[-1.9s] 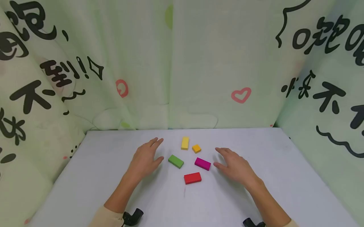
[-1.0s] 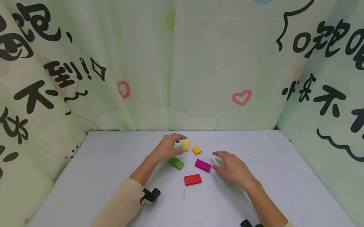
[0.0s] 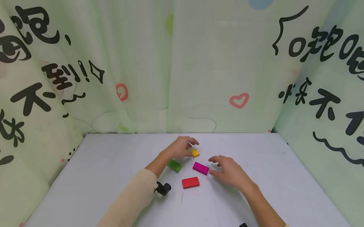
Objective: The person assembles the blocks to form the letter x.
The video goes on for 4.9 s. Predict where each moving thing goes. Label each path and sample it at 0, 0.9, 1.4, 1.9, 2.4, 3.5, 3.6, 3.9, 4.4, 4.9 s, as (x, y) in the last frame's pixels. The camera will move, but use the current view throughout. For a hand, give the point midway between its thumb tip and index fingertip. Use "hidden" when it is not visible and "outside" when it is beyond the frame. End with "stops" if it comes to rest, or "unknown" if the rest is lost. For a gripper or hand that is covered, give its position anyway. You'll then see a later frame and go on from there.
small orange square block: (195, 153) (195, 153) (195, 153) (196, 153) (196, 153) (188, 157) (187, 158) (183, 160) (182, 170) (183, 183)
left hand: (201, 149) (202, 153) (203, 154) (204, 154) (204, 155) (196, 159) (195, 159) (191, 162) (190, 171) (192, 185)
right hand: (214, 166) (207, 171) (205, 173) (204, 174) (204, 175) (203, 176) (202, 176) (200, 177) (198, 179) (197, 180)

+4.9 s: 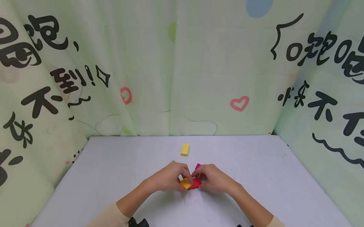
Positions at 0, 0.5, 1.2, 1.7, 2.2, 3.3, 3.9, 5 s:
small orange square block: (186, 183) (185, 192) (190, 200) stops
left hand: (195, 186) (194, 194) (199, 202) stops

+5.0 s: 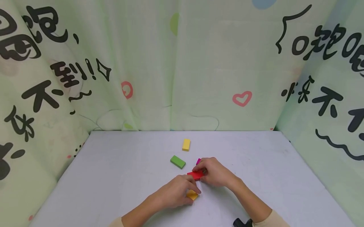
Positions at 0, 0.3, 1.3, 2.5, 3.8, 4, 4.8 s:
red rectangular block: (196, 176) (196, 176) (199, 177) (202, 179) (203, 183) (202, 184) (202, 186)
left hand: (201, 197) (199, 195) (191, 205) (191, 208) (194, 213) (193, 213) unknown
right hand: (200, 173) (201, 173) (204, 174) (208, 176) (209, 179) (209, 180) (207, 182)

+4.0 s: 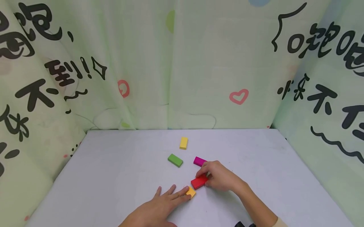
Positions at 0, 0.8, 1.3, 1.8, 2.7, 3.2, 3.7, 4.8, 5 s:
right hand: (206, 178) (204, 180) (204, 180) (203, 181) (204, 181) (203, 182) (202, 179) (202, 199) (202, 202)

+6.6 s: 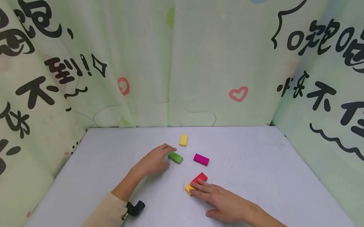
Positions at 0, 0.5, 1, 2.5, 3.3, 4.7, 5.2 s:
green rectangular block: (175, 158) (175, 158) (176, 158) (177, 157) (178, 163) (180, 173) (181, 176)
left hand: (179, 156) (182, 155) (184, 157) (184, 158) (185, 163) (187, 174) (189, 177)

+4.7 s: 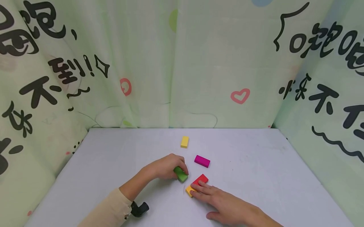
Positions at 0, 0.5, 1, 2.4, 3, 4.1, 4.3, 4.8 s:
green rectangular block: (181, 174) (182, 177) (183, 179) (184, 180) stops
left hand: (188, 175) (189, 178) (190, 179) (191, 182) stops

